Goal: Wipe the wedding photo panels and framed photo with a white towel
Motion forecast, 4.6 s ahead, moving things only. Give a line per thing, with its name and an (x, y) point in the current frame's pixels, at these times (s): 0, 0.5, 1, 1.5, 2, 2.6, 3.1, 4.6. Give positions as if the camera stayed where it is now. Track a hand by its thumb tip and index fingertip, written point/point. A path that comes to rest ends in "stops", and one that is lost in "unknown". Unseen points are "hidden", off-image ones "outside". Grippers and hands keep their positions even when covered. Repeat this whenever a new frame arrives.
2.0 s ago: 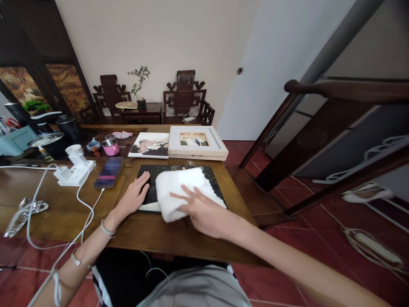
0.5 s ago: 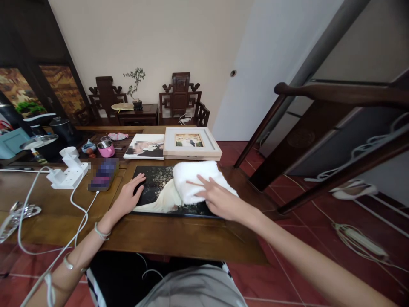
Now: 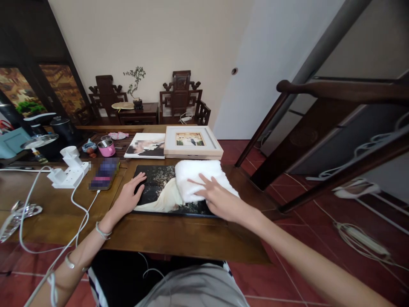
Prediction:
white folded towel: (201, 180) (201, 187) (200, 185) (194, 182) (195, 189) (185, 170) (191, 200) (174, 174)
right hand: (215, 201)/(191, 196) (215, 209)/(189, 205) (206, 210)/(190, 206) (194, 202)/(182, 199) (194, 211)/(184, 210) (178, 183)/(171, 181) (194, 231)/(179, 229) (166, 191)/(157, 185)

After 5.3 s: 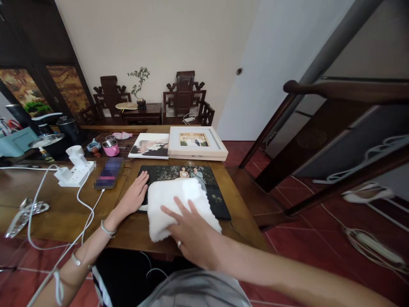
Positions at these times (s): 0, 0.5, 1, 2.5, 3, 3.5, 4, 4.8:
white folded towel: (180, 206) (171, 168) (188, 191) (169, 166) (212, 194) (203, 168) (216, 208) (206, 178)
right hand: (179, 242)/(166, 233) (164, 184)/(156, 179) (187, 216)/(174, 211) (162, 177)/(156, 177) (215, 219)/(204, 223) (200, 181)/(193, 180) (220, 237)/(212, 244) (205, 196)/(195, 196)

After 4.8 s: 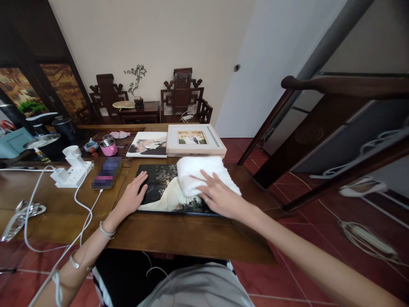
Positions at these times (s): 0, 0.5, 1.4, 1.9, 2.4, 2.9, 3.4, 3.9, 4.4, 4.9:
white folded towel: (204, 176) (202, 186) (192, 186) (190, 180) (185, 183) (181, 184) (174, 178) (175, 189) (185, 173) (168, 202)
left hand: (147, 185)/(150, 176) (148, 185)/(150, 176) (148, 185)/(150, 176) (148, 185)/(151, 176) (148, 185)/(151, 175) (148, 185)/(150, 176) (148, 185)/(150, 176) (148, 186)/(151, 175) (148, 185)/(151, 175) (137, 178)/(140, 166)
right hand: (203, 195)/(194, 194) (200, 209)/(191, 208) (182, 207)/(178, 207) (178, 198)/(176, 197) (174, 202)/(172, 203) (167, 202)/(165, 200) (160, 195)/(158, 192) (162, 213)/(160, 210) (170, 187)/(170, 187) (171, 232)/(164, 235)

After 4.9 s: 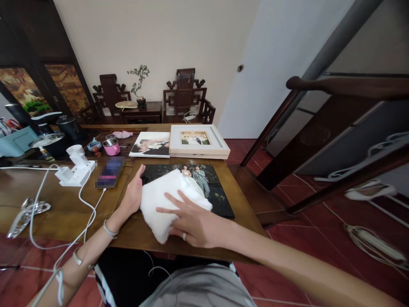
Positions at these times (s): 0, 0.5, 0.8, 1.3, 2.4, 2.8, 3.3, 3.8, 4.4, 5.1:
white folded towel: (171, 202) (172, 167) (161, 163) (211, 180) (219, 210) (202, 167) (211, 211) (191, 166) (192, 189) (192, 204)
left hand: (141, 178)/(144, 165) (151, 184)/(154, 176) stops
right hand: (174, 232)/(167, 234) (162, 176)/(162, 181) (150, 170)/(149, 176) (203, 199)/(201, 203) (210, 238)/(214, 247) (192, 182)/(191, 183) (201, 243)/(205, 248) (178, 177)/(177, 178) (182, 209)/(177, 209) (193, 236)/(177, 233)

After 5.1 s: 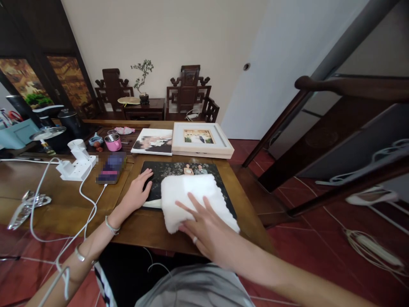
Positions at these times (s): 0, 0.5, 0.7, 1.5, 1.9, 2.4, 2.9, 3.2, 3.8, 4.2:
white folded towel: (194, 202) (178, 164) (180, 171) (173, 177) (179, 202) (178, 164) (191, 162) (215, 178) (205, 167) (215, 189)
right hand: (194, 234)/(178, 231) (164, 176)/(163, 177) (165, 186)/(163, 183) (157, 194)/(156, 191) (187, 232)/(174, 235) (167, 172)/(166, 178) (183, 167)/(182, 174) (208, 193)/(206, 201) (197, 180)/(195, 185) (207, 211)/(205, 217)

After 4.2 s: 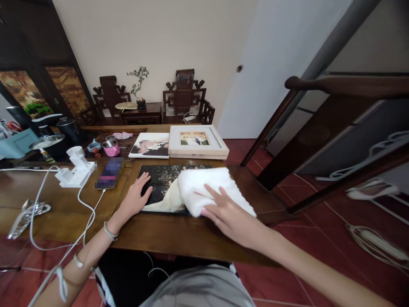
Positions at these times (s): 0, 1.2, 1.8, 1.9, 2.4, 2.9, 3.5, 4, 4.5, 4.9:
white folded towel: (212, 191) (184, 192) (177, 184) (181, 199) (178, 170) (187, 200) (163, 164) (215, 179) (185, 192) (168, 185)
left hand: (153, 187)/(153, 177) (152, 186)/(153, 176) (149, 185)/(153, 176) (149, 185)/(153, 176) (146, 182)/(145, 166) (147, 182)/(149, 169) (151, 187)/(155, 180) (147, 184)/(144, 173) (140, 177)/(142, 169) (123, 168)/(128, 162)
right hand: (204, 213)/(203, 219) (174, 216)/(170, 215) (167, 205)/(164, 204) (175, 227)/(169, 226) (164, 186)/(162, 185) (192, 228)/(185, 232) (153, 170)/(152, 176) (207, 193)/(206, 200) (173, 214)/(169, 215) (152, 218)/(152, 202)

